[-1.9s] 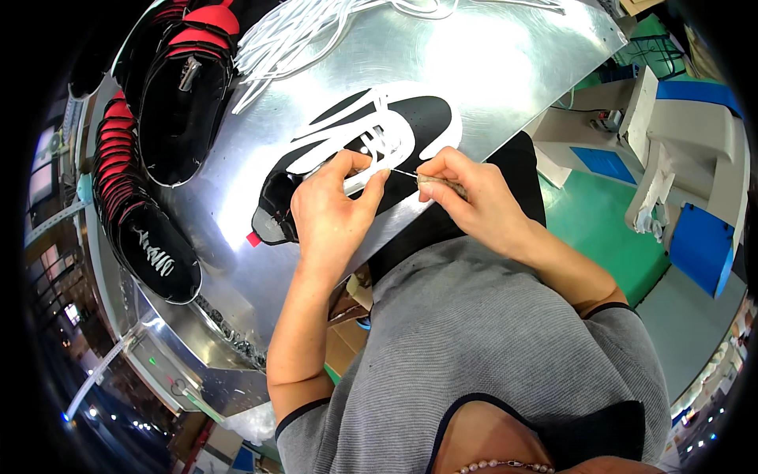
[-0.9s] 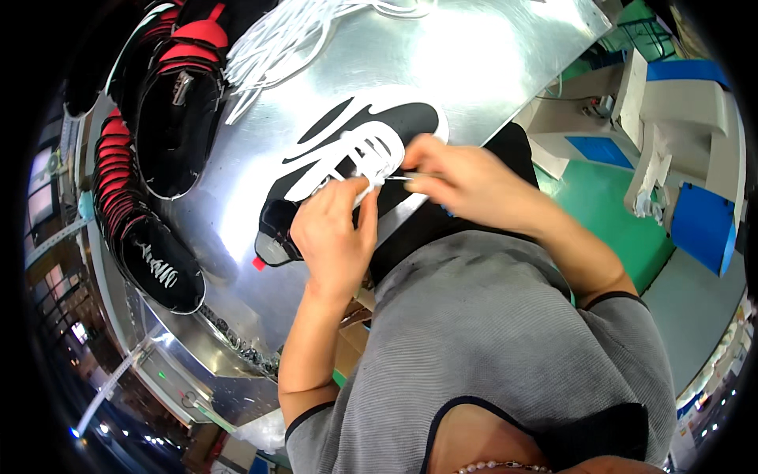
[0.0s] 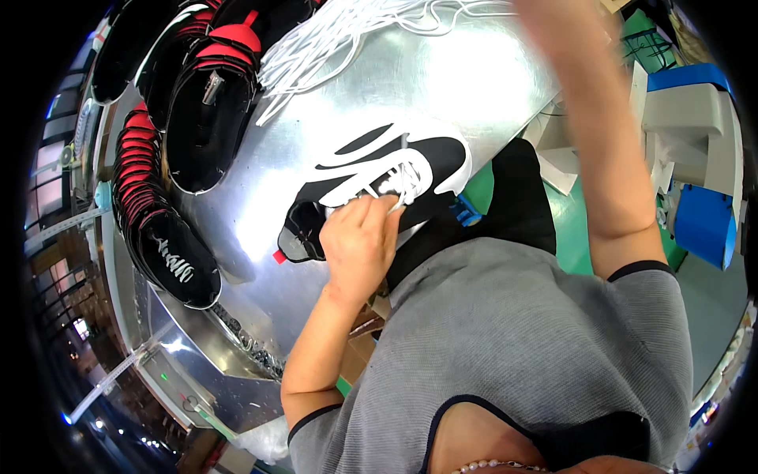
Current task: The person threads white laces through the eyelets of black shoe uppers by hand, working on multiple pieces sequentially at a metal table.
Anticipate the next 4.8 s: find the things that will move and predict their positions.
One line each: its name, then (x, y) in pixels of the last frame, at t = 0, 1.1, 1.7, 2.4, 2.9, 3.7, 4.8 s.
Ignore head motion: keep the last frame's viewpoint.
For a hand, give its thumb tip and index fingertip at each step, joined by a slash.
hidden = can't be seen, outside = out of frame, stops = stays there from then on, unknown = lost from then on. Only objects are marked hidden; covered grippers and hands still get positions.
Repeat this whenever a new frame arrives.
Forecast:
black and white shoe upper with red heel tab: (373, 184) (356, 193) (352, 191) (360, 190) (364, 178) (359, 179) (365, 180)
small lacing awl: hidden (397, 142) (406, 139) (418, 135) (419, 277) (398, 175) (432, 141)
white shoelace: (400, 184) (390, 181) (377, 200) (386, 176) (366, 189) (375, 165) (404, 170)
left hand: (397, 211)/(390, 204) (373, 175)/(344, 161) (363, 186)/(349, 156) (365, 186)/(347, 159) (346, 158)/(341, 142) (378, 205)/(361, 194) (393, 212)/(388, 195)
right hand: (378, 25)/(371, 13) (384, 153)/(382, 141) (367, 181)/(370, 162) (388, 147)/(379, 141) (391, 275)/(388, 270) (372, 190)/(381, 195) (425, 148)/(424, 142)

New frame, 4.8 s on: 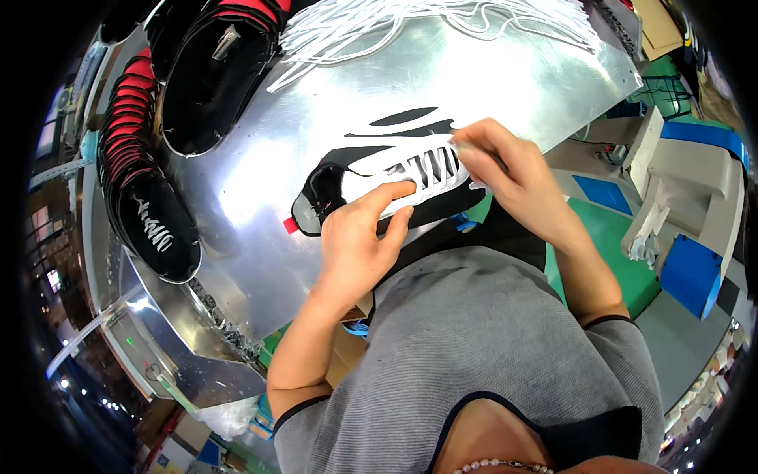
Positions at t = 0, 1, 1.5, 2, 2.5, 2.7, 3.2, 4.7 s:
black and white shoe upper with red heel tab: (388, 172) (192, 253) (159, 224) stops
black and white shoe upper with red heel tab: (220, 73) (220, 73) (220, 73) (201, 137) (297, 214) (302, 212) (306, 198) (321, 207)
small lacing awl: (468, 147) (331, 79) (305, 44) (269, 1) (344, 104) (372, 147) (351, 139) hidden
white shoelace: (429, 168) (197, 213) (154, 228) stops
white shoelace: hidden hidden hidden hidden hidden (375, 218) (362, 187) (375, 217)
left hand: (408, 211)/(406, 192) (196, 219)/(178, 214) (199, 148)/(169, 158) (194, 167)/(164, 170) (288, 218)/(271, 216) (269, 221)/(262, 236) (282, 165)/(338, 167) (344, 193)/(356, 180)
right hand: (461, 152)/(458, 145) (324, 94)/(323, 84) (333, 67)/(332, 58) (283, 4)/outside (636, 129)/(635, 85) (352, 166)/(347, 159) (329, 150)/(331, 148) (368, 177)/(362, 154)

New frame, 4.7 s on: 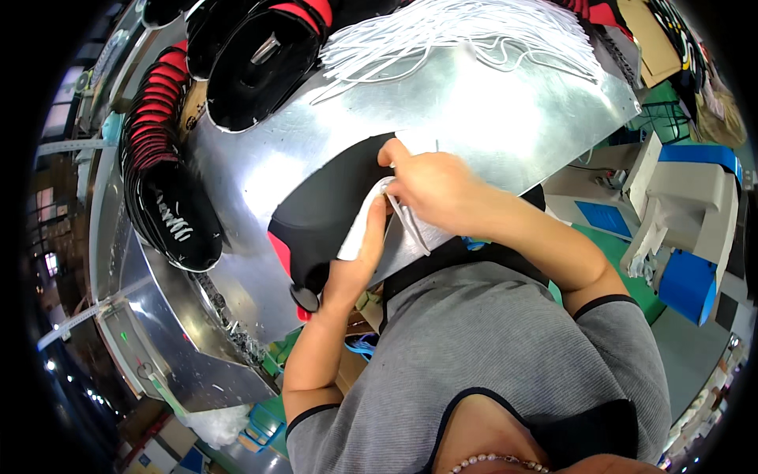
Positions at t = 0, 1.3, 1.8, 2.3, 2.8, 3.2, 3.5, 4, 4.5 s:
black and white shoe upper with red heel tab: (349, 213) (383, 122) (405, 166) (395, 177) (407, 166) (411, 168) (395, 169) (397, 166) (350, 149)
small lacing awl: hidden hidden hidden (451, 110) (478, 184) (495, 182) (508, 181) hidden hidden
white shoelace: (406, 223) (388, 159) (486, 199) (434, 144) (433, 152) (426, 132) (446, 159) (454, 164) (433, 223)
left hand: (379, 199)/(389, 188) (377, 170)/(363, 147) (413, 191)/(405, 177) (439, 179)/(420, 182) (433, 164)/(412, 175) (430, 180)/(431, 164) (407, 200)/(421, 183) (411, 217)/(436, 198) (378, 186)/(397, 165)
right hand: (403, 185)/(398, 164) (409, 201)/(419, 200) (491, 209)/(482, 208) (435, 116)/(431, 109) (468, 183)/(472, 178) (440, 176)/(449, 161) (505, 178)/(504, 173) (496, 95)/(483, 90) (539, 210)/(539, 198)

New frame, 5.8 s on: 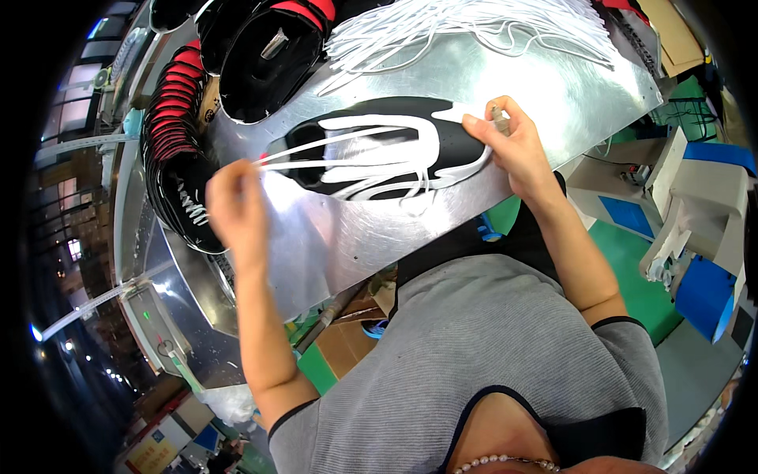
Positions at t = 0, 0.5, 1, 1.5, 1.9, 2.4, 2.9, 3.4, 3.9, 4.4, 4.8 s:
black and white shoe upper with red heel tab: (385, 148) (412, 137) (405, 134) (405, 151) (408, 152) (404, 156) (419, 164) (412, 156) (424, 143) (422, 145) (415, 146)
small lacing awl: (500, 121) (529, 109) (484, 110) (449, 129) (463, 141) (463, 134) (463, 126) (463, 118) (458, 165) (468, 173) (473, 125)
white shoelace: (338, 152) (448, 170) (459, 139) (443, 176) (452, 173) (455, 177) (437, 158) (447, 163) (433, 164) (439, 161) (444, 149)
left hand: (247, 172)/(244, 169) (380, 184)/(373, 178) (405, 143)/(395, 145) (423, 140)/(422, 144) (423, 144)/(417, 149) (420, 152)/(425, 161) (330, 190)/(320, 179) (424, 193)/(417, 190) (438, 198)/(431, 192) (438, 206)/(427, 200) (429, 187)/(419, 187)
right hand: (466, 122)/(485, 121) (503, 109)/(510, 106) (452, 117)/(449, 110) (434, 142)/(445, 124) (455, 143)/(462, 140) (452, 128)/(459, 123) (443, 109)/(449, 101) (464, 122)/(459, 109) (464, 167)/(451, 152) (455, 170)/(446, 174) (464, 124)/(466, 119)

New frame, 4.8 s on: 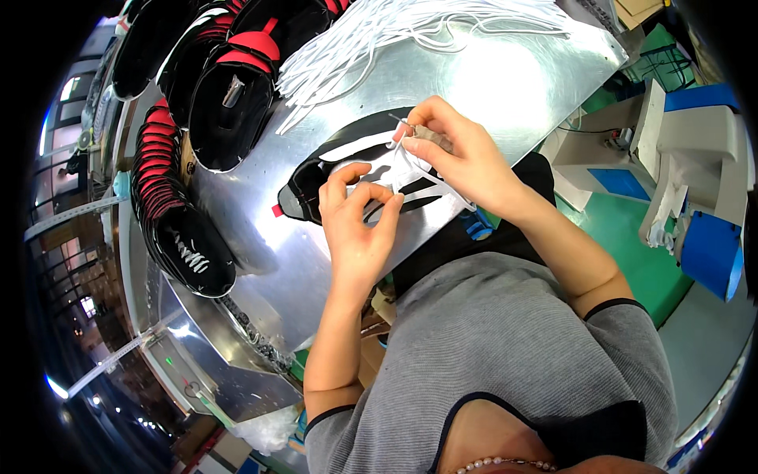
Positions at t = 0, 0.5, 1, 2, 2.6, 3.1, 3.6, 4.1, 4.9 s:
black and white shoe upper with red heel tab: (373, 166) (371, 164) (371, 168) (380, 190) (367, 201) (375, 190) (370, 180) (370, 173) (370, 172)
small lacing awl: (422, 134) (424, 185) (431, 146) (451, 37) (408, 181) (424, 170) (439, 160) (432, 205) (444, 179)
white shoelace: (400, 164) (403, 148) (392, 157) (400, 172) (402, 212) (401, 191) (399, 171) (395, 159) (398, 163)
left hand: (396, 202)/(386, 204) (387, 184)/(368, 177) (394, 195)/(379, 189) (391, 226)/(382, 216) (385, 199)/(360, 181) (377, 202)/(367, 180) (365, 187)/(345, 159) (391, 186)/(375, 172) (385, 190)/(382, 178)
right hand: (411, 136)/(414, 129) (418, 189)/(422, 184) (399, 185)/(406, 173) (392, 96)/(380, 80) (398, 186)/(402, 173) (397, 199)/(394, 180) (421, 185)/(436, 157) (427, 217)/(429, 210) (416, 195)/(415, 190)

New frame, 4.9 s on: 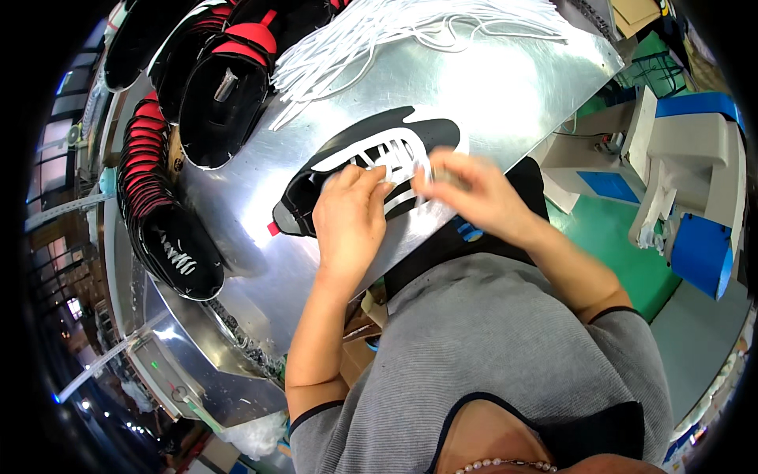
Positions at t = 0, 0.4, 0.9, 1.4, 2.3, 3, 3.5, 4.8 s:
black and white shoe upper with red heel tab: (371, 168) (373, 175) (374, 175) (363, 175) (351, 190) (367, 193) (364, 196) (383, 200)
small lacing awl: (448, 178) (421, 123) (443, 189) hidden hidden (402, 130) (395, 144) (420, 185)
white shoelace: (400, 160) (400, 152) (401, 153) (395, 158) (381, 169) (386, 184) (401, 189) (413, 217)
left hand: (385, 187)/(381, 175) (399, 190)/(383, 178) (404, 190)/(386, 182) (410, 190)/(402, 190) (391, 213)/(383, 211) (352, 176)/(339, 160) (385, 176)/(351, 162) (381, 187)/(365, 163)
right hand: (419, 193)/(417, 188) (399, 131)/(398, 125) (436, 192)/(441, 185) (432, 171)/(433, 169) (376, 74)/(372, 63) (387, 175)/(385, 175) (383, 159)/(386, 153) (418, 189)/(426, 177)

